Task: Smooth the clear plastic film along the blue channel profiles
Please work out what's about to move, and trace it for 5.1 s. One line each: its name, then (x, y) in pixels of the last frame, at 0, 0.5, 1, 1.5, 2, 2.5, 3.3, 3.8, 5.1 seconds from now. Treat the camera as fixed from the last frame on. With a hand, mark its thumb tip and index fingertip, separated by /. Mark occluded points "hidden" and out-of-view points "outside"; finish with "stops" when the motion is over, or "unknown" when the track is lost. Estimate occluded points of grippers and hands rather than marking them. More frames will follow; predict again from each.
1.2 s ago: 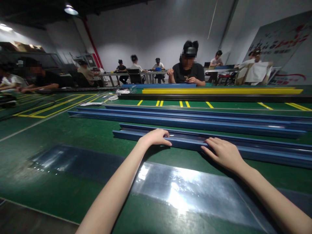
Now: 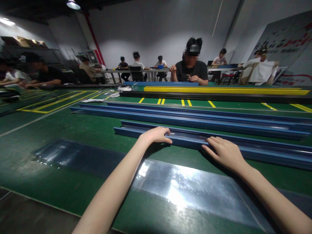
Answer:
blue channel profile: (214, 143) (214, 143) (214, 143) (216, 144) (218, 144) (219, 143) (210, 142) (205, 142) (202, 145)
left hand: (172, 143)/(170, 136) (168, 143)/(168, 135) (176, 142)/(172, 137) (175, 142)/(170, 138) (172, 140)/(169, 138) (174, 138)/(171, 138) (155, 139)/(153, 135) (156, 138)/(154, 136) (148, 142)/(143, 138)
right hand: (203, 147)/(207, 145) (203, 146)/(206, 145) (203, 146)/(206, 145) (203, 146)/(206, 145) (203, 146)/(207, 146) (203, 146)/(205, 144) (196, 146)/(195, 142) (168, 139)/(172, 140) (159, 142)/(164, 144)

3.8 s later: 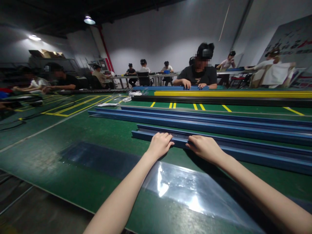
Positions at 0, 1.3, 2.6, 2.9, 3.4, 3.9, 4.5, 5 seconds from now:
blue channel profile: (229, 149) (227, 152) (224, 152) (224, 151) (222, 150) (219, 150) stops
left hand: (173, 143)/(171, 141) (165, 147)/(160, 142) (172, 148)/(164, 144) (165, 147)/(159, 142) stops
right hand: (187, 144)/(191, 145) (179, 147)/(182, 149) (179, 148)/(184, 152) (178, 148)/(181, 151) (174, 147)/(176, 150) stops

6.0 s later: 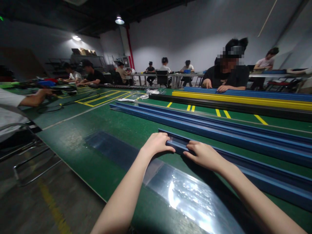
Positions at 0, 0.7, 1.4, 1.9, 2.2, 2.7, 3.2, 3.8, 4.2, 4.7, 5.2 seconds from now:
blue channel profile: (244, 167) (255, 173) outside outside (308, 192) (278, 177) (262, 167) (258, 166) (249, 163) (249, 162) (246, 160)
left hand: (176, 151)/(168, 144) (177, 152)/(169, 145) (218, 168)/(206, 160) (269, 188)/(254, 176) (255, 178)/(243, 169) (202, 152)/(196, 148) (184, 142)/(178, 141) (239, 160)/(236, 156) (233, 146)/(226, 149) (206, 137)/(201, 138) (208, 136)/(203, 136)
right hand: (184, 152)/(187, 155) (182, 151)/(184, 153) (254, 179)/(251, 179) (299, 195)/outside (281, 187)/(291, 192) (235, 167)/(239, 165) (289, 179)/(303, 187) (280, 177)/(291, 180) (254, 169)/(262, 168) (273, 159)/(275, 164) (276, 158)/(270, 152)

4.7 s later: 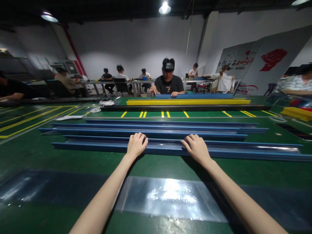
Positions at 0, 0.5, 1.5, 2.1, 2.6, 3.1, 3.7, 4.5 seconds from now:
blue channel profile: (175, 148) (175, 146) (173, 141) (174, 142) (176, 143) stops
left hand: (147, 138)/(146, 140) (149, 137)/(147, 138) (148, 134)/(148, 133) (148, 133)/(146, 134) (147, 133)/(146, 135) (151, 133)/(148, 134) (159, 123)/(158, 121) (165, 123)/(164, 122)
right hand: (182, 141)/(186, 143) (187, 139)/(185, 136) (181, 136)/(183, 134) (181, 136)/(184, 136) (183, 137)/(184, 136) (187, 136)/(186, 134) (183, 126)/(183, 126) (174, 127)/(175, 121)

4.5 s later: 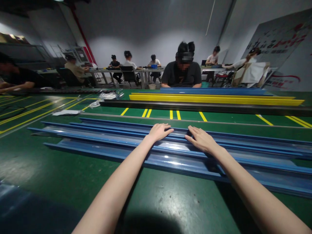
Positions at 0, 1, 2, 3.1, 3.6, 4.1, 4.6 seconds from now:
blue channel profile: (190, 135) (190, 134) (189, 127) (185, 194) (182, 195) (179, 188) (177, 175)
left hand: (174, 130)/(171, 127) (173, 122)/(166, 128) (174, 119)/(169, 121) (156, 169)/(151, 167) (154, 174)/(151, 170) (142, 166)/(141, 163) (142, 157)/(141, 157)
right hand: (185, 137)/(187, 128) (184, 126)/(189, 132) (195, 121)/(202, 125) (190, 179)/(199, 180) (188, 183)/(194, 182) (188, 176)/(194, 177) (185, 166)/(191, 167)

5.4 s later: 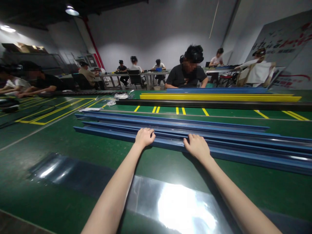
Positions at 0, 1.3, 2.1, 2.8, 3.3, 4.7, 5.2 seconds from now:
blue channel profile: (184, 145) (173, 147) (150, 146) (134, 145) (122, 142) stops
left hand: (153, 133)/(153, 134) (146, 136)/(146, 135) (184, 143)/(183, 142) (168, 139)/(167, 143) (158, 138)/(157, 141) (187, 145)/(183, 148) (188, 147)/(186, 140)
right hand: (185, 139)/(189, 140) (208, 142)/(211, 145) (200, 145)/(200, 147) (205, 149)/(205, 147) (215, 147)/(218, 152) (204, 148)/(204, 152) (203, 147)/(202, 142)

